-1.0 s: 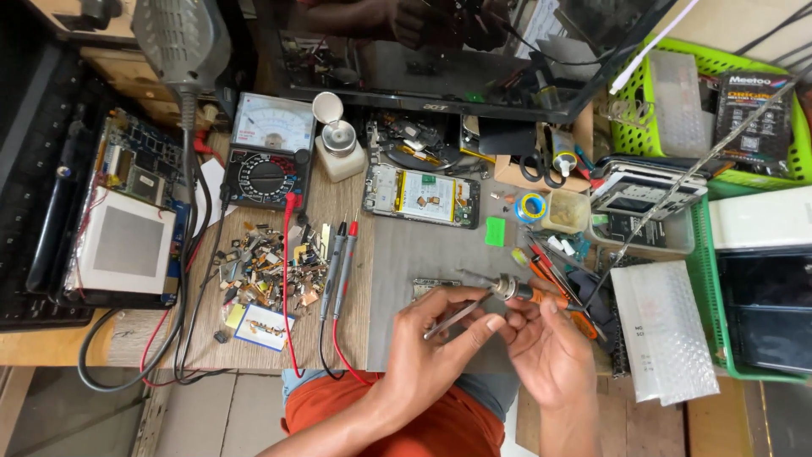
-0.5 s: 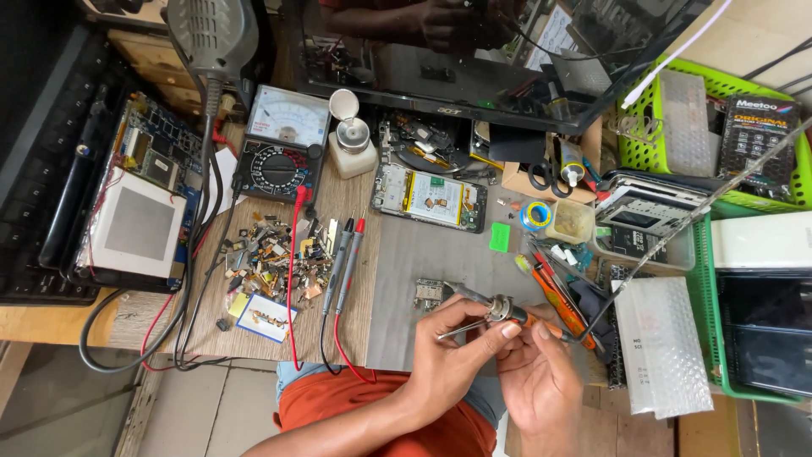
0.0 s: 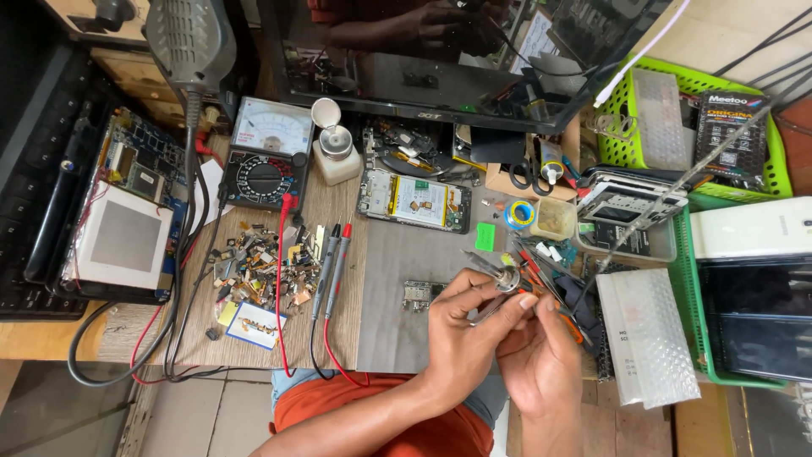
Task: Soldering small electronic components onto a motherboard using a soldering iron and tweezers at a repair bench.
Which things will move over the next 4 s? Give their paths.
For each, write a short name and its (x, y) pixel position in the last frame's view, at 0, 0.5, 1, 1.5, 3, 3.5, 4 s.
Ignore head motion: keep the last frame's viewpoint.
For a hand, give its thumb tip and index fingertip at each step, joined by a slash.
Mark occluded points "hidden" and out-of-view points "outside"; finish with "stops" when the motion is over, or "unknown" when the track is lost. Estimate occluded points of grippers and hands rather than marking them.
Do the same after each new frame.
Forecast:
orange-handled soldering iron: (523, 287) (534, 300) (544, 290) (508, 301) (506, 293) stops
metal tweezers: (490, 308) (492, 323) (383, 323) (390, 306) stops
left hand: (527, 299)/(524, 302) (532, 317)/(517, 327) (415, 324)/(415, 300) (412, 310)/(412, 295) stops
right hand: (548, 300)/(533, 302) (552, 318)/(564, 297) (556, 298)/(559, 286) (523, 304)/(515, 297) (522, 295)/(514, 290) stops

